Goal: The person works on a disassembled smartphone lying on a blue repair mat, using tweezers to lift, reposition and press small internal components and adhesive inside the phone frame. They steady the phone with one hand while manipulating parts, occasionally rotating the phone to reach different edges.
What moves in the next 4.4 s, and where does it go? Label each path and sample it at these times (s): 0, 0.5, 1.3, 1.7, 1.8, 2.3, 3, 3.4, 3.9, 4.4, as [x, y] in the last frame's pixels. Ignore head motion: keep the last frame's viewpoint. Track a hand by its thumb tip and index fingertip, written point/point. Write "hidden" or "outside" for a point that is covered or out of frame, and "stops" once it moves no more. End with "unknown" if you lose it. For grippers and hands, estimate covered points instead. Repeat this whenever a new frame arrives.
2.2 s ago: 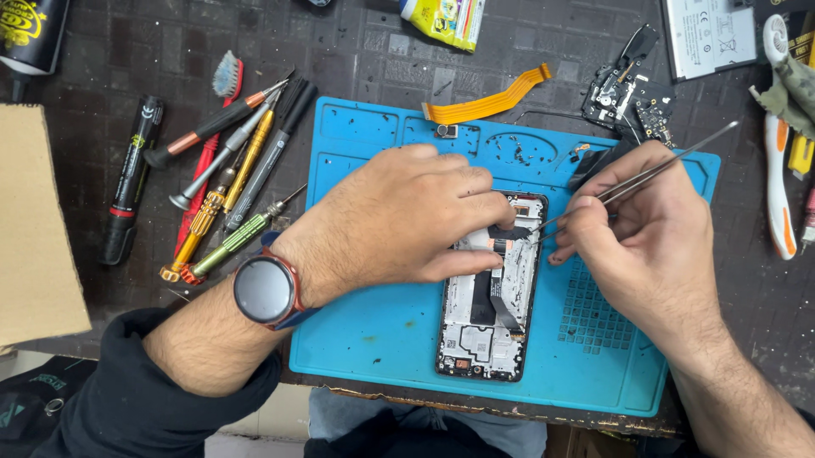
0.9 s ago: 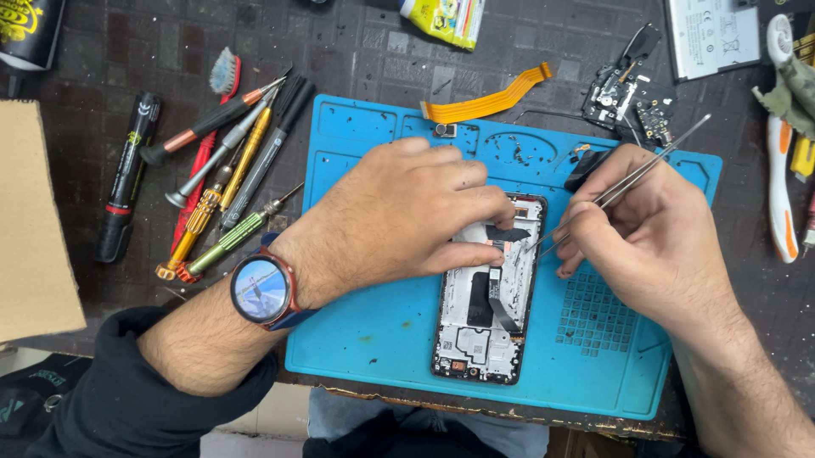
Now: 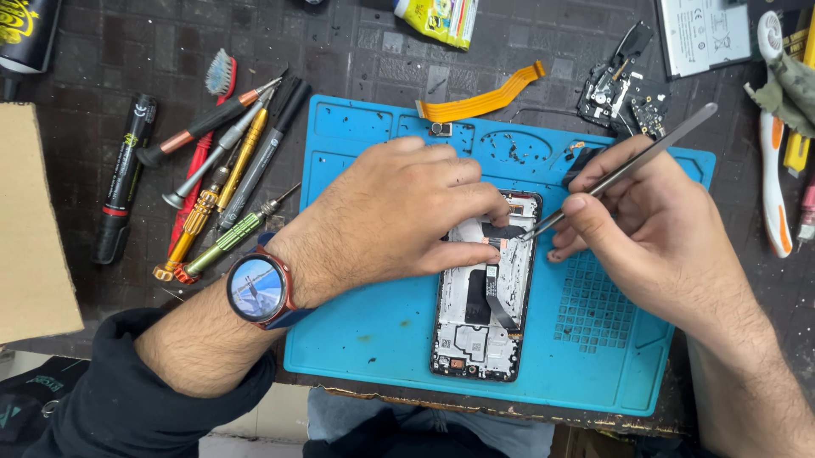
metal tweezers: [618, 172] [616, 173] [614, 182] [620, 186] [620, 187] [605, 183] [618, 171] [660, 162] [631, 185] [616, 189]
left hand: [490, 264]/[487, 219] [491, 265]/[486, 222] [489, 270]/[509, 227] [509, 263]/[494, 243] [506, 261]/[489, 247] [488, 253]/[469, 243] [494, 218]/[451, 226] [432, 163]/[404, 184] [410, 87]/[375, 68] [482, 248]/[509, 197]
right hand: [573, 201]/[582, 186] [571, 199]/[578, 191] [582, 197]/[577, 201] [583, 197]/[587, 200] [583, 197]/[587, 202] [578, 183]/[572, 196] [599, 168]/[592, 183] [617, 166]/[613, 176] [581, 203]/[593, 201] [566, 209]/[582, 205]

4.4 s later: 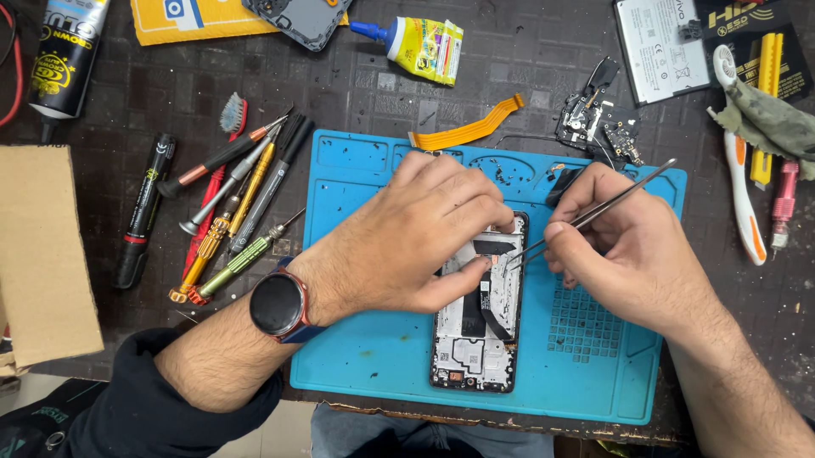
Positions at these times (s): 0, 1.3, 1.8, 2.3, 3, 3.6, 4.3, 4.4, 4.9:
metal tweezers: [591, 214] [590, 219] [575, 237] [571, 238] stops
right hand: [550, 232]/[564, 228] [548, 239]/[562, 237] [540, 262]/[549, 259] [536, 263]/[545, 262] [533, 267]/[542, 264] stops

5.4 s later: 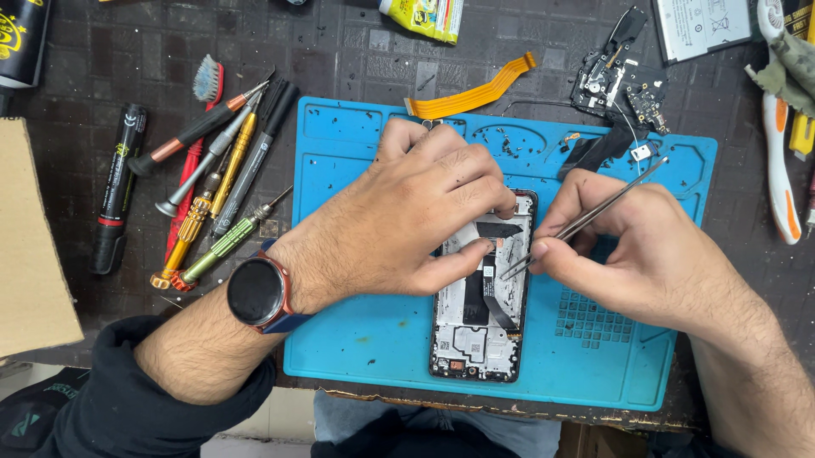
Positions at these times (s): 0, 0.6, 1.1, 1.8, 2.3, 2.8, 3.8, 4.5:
metal tweezers: [583, 219] [577, 238] [573, 241] [573, 246] [583, 232] stops
left hand: [479, 253]/[498, 213] [480, 254]/[501, 212] [484, 256]/[501, 219] [484, 257]/[501, 221] [485, 257]/[499, 221] [478, 309]/[497, 226] stops
right hand: [540, 252]/[548, 250] [542, 274]/[549, 263] [532, 280]/[541, 268] [534, 290]/[539, 271] [543, 272]/[547, 260] [542, 265]/[548, 253] [550, 271]/[547, 260] [545, 273]/[547, 262]

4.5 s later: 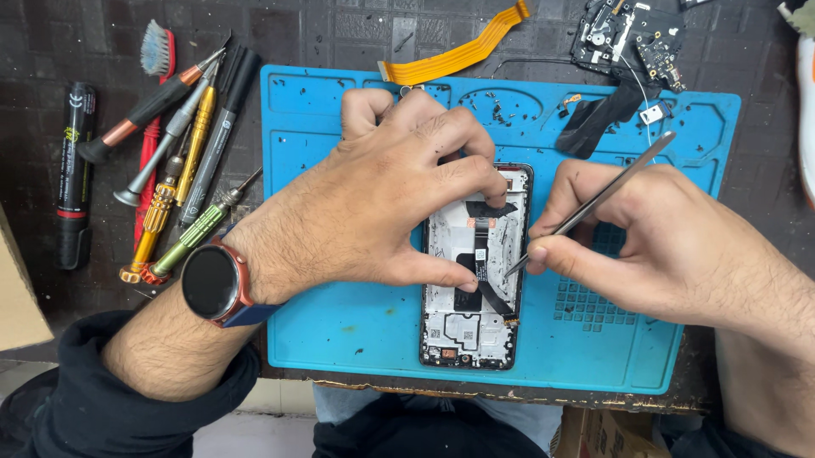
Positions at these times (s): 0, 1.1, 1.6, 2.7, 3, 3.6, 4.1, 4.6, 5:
metal tweezers: [590, 205] [582, 219] [585, 227] [585, 233] [591, 229] [608, 210] [624, 193] [672, 177] [671, 180]
left hand: [465, 295]/[489, 205] [467, 294]/[488, 203] [466, 294]/[487, 205] [465, 291]/[490, 203] [466, 291]/[488, 203] [464, 293]/[489, 203] [463, 293]/[488, 205] [475, 278]/[488, 237] [491, 264]/[480, 240]
right hand: [542, 254]/[544, 241] [539, 274]/[538, 250] [554, 281]/[547, 260] [550, 287]/[543, 265] [553, 282]/[548, 262] [558, 272]/[559, 255] [559, 262]/[564, 244] [582, 234]/[592, 218] [577, 231]/[587, 213]

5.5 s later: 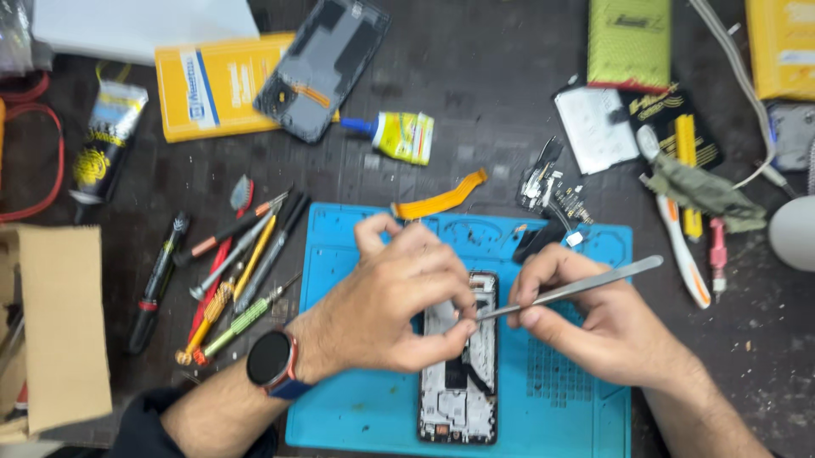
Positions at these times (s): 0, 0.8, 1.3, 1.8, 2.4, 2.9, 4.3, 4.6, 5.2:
metal tweezers: [569, 290] [544, 312] [538, 322] [540, 324] [546, 326] [565, 313] [616, 277] [623, 242] [633, 243]
left hand: [465, 333]/[455, 318] [433, 273]/[399, 292] [421, 281]/[402, 296] [464, 373]/[449, 343] [461, 380]/[450, 345] [457, 380]/[447, 345] [429, 313]/[413, 313] [412, 298]/[395, 286] [395, 236]/[366, 262]
right hand: [526, 315]/[529, 305] [519, 353]/[518, 343] [513, 362]/[512, 348] [512, 365]/[513, 348] [514, 367]/[516, 350] [524, 361]/[527, 347] [590, 285]/[602, 272] [604, 239]/[628, 240] [593, 231]/[617, 234]

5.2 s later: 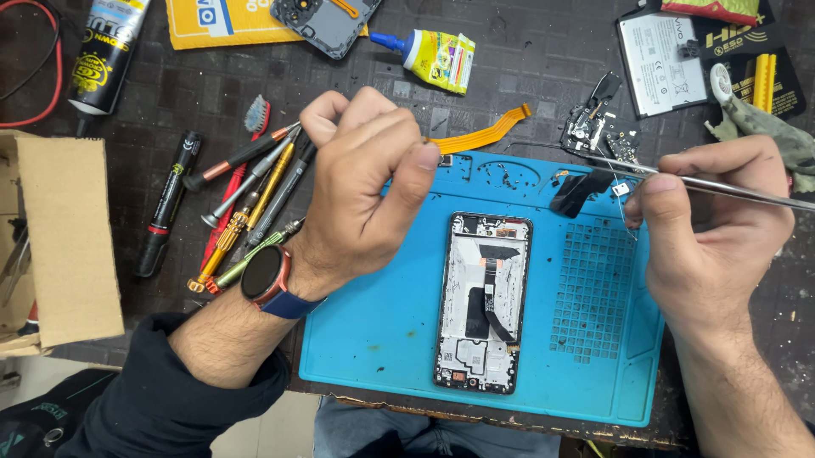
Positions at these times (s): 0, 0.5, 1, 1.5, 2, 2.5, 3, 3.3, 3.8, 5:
metal tweezers: [700, 183] [705, 184] [683, 197] [754, 233] [548, 243] [524, 248] [561, 218] [570, 224] [596, 218] [596, 213]
disassembled smartphone frame: [483, 303] [483, 303] [483, 303] [483, 303] [483, 303] [483, 303] [483, 303] [483, 303] [480, 297] [480, 240]
left hand: [439, 154]/[404, 183] [384, 111]/[357, 154] [469, 204]/[439, 213] [486, 230]/[484, 209] [487, 222]/[485, 207] [487, 218]/[485, 204] [486, 220]/[485, 208] [487, 221]/[485, 207] [485, 215]/[481, 198] [462, 170]/[468, 184]
right hand: [655, 169]/[681, 175] [638, 174]/[657, 167] [630, 186]/[648, 177] [694, 209]/[653, 207] [516, 233]/[521, 217] [516, 229]/[528, 223] [556, 203]/[566, 196] [563, 206]/[575, 205] [568, 218]/[568, 210] [577, 232]/[562, 232]

